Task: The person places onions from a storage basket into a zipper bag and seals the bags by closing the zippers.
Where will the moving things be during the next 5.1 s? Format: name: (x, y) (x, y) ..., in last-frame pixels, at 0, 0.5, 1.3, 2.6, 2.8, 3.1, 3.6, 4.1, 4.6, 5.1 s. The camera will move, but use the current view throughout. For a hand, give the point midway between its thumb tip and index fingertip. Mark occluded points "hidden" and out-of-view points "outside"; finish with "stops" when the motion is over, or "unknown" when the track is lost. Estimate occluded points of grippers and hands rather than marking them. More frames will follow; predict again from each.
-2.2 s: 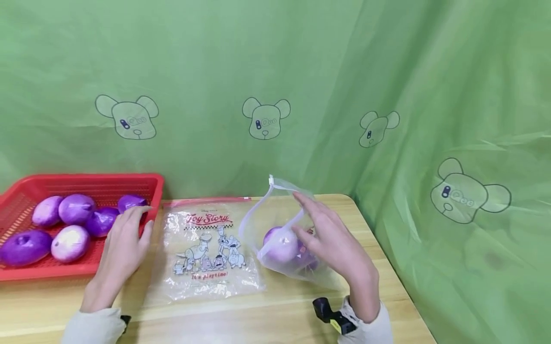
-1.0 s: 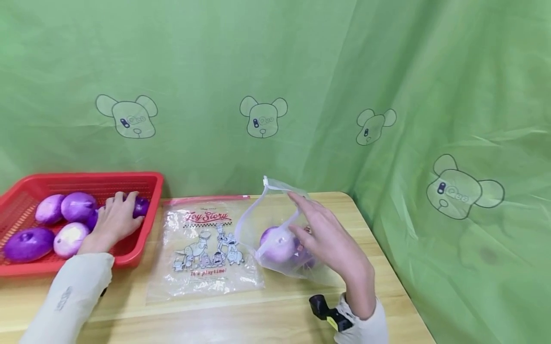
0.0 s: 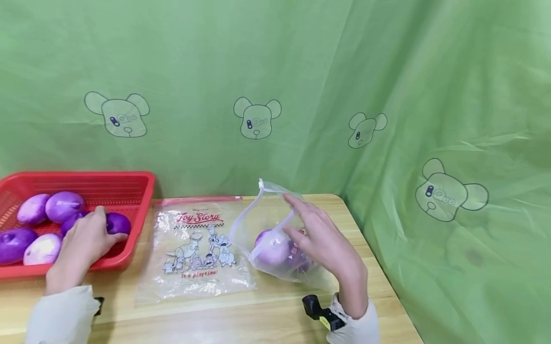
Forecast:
clear Berry Bunny zipper bag: (275, 238) (274, 238) (274, 238) (272, 240) (271, 240) (271, 240) (266, 243) (260, 249) (262, 247) (268, 239)
dark purple onion: (115, 226) (115, 218) (123, 206) (164, 205) (174, 206) (187, 210) (214, 222) (242, 239) (234, 253) (244, 240)
left hand: (134, 228) (134, 215) (141, 200) (183, 203) (191, 206) (204, 210) (230, 223) (258, 239) (253, 243) (234, 229)
right hand: (298, 211) (296, 211) (296, 212) (292, 214) (290, 214) (290, 216) (282, 214) (275, 215) (279, 215) (298, 206)

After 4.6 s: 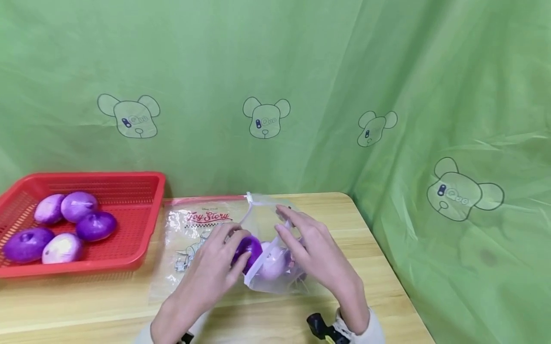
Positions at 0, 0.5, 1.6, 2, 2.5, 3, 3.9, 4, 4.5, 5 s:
clear Berry Bunny zipper bag: (275, 247) (280, 239) (304, 240) (297, 243) (291, 247) (292, 238) (277, 231) (280, 231) (283, 230) (286, 230)
dark purple onion: (246, 253) (255, 240) (303, 230) (299, 234) (306, 235) (314, 226) (296, 214) stops
left hand: (264, 243) (245, 229) (280, 231) (270, 231) (264, 234) (263, 230) (246, 220) (246, 222) (209, 221) (163, 225)
right hand: (291, 216) (309, 207) (354, 191) (342, 206) (322, 227) (313, 209) (297, 204) (299, 203) (303, 204) (306, 203)

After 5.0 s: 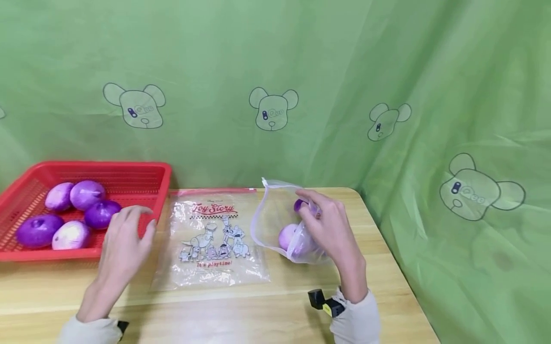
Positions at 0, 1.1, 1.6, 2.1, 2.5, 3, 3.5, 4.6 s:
purple and white onion: (71, 236) hidden hidden (76, 230) (77, 229) (77, 227) (83, 220) (138, 216)

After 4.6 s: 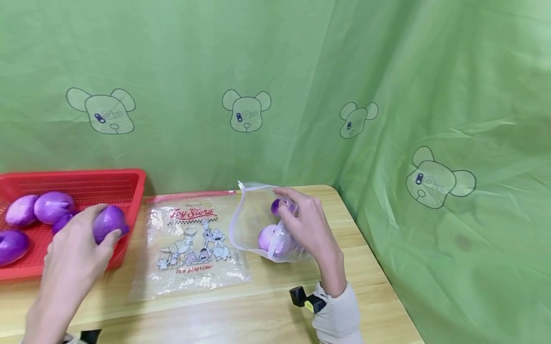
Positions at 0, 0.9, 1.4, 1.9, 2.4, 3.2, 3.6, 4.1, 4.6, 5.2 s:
clear Berry Bunny zipper bag: (269, 224) (269, 223) (269, 227) (259, 237) (256, 243) (260, 234) (254, 226) (255, 225) (254, 224) (263, 225)
purple and white onion: (109, 225) (220, 205) (248, 219) (244, 225) (245, 235) (237, 220) stops
squat pointed purple onion: (64, 226) (64, 226) (64, 226) (64, 226) (64, 226) (64, 226) (64, 226) (64, 226) (64, 226) (79, 223)
left hand: (130, 217) (233, 209) (263, 219) (260, 222) (262, 224) (243, 219) (196, 202) (200, 206) (151, 221) (102, 218)
right hand: (290, 197) (288, 197) (283, 199) (270, 207) (265, 219) (273, 203) (272, 194) stops

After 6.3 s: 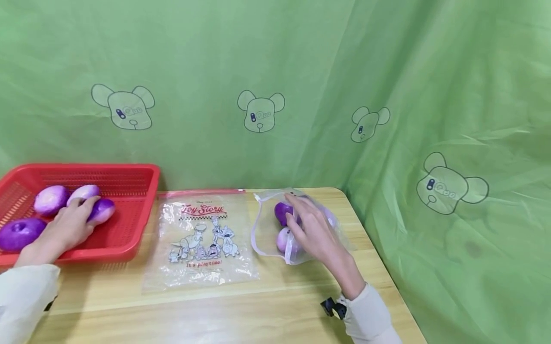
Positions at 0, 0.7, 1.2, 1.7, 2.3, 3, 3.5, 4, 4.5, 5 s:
clear Berry Bunny zipper bag: (291, 228) (295, 228) (297, 227) (291, 228) (284, 229) (286, 233) (291, 222) (305, 206) (279, 221) (282, 240)
purple and white onion: (285, 213) (285, 213) (285, 213) (285, 213) (285, 213) (285, 213) (305, 208) (338, 185) (325, 231) (340, 227)
squat pointed purple onion: (98, 211) (102, 203) (118, 198) (170, 204) (257, 225) (268, 242) (272, 217) (294, 203) (283, 216) (288, 230)
left hand: (114, 208) (118, 203) (133, 199) (183, 207) (266, 231) (274, 227) (300, 243) (297, 213) (260, 205) (240, 190)
right hand: (300, 204) (303, 204) (306, 203) (305, 204) (300, 204) (307, 201) (335, 183) (367, 197) (344, 211) (366, 210)

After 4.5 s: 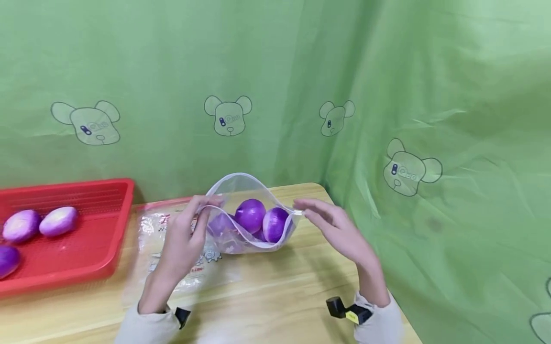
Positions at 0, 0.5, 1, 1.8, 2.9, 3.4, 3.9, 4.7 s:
clear Berry Bunny zipper bag: (251, 220) (254, 238) (261, 251) (234, 266) (243, 267) (244, 267) (244, 267) (271, 251)
purple and white onion: (276, 225) (286, 220) (280, 260) hidden (227, 266) (230, 264) (236, 253) (280, 235)
squat pointed purple onion: (251, 215) (256, 228) (256, 246) hidden hidden hidden (216, 257) (258, 244)
left hand: (231, 206) (209, 194) (268, 231) (282, 266) (258, 240) (256, 241) (229, 228) (216, 215)
right hand: (314, 204) (333, 201) (305, 232) (280, 272) (296, 237) (295, 236) unknown

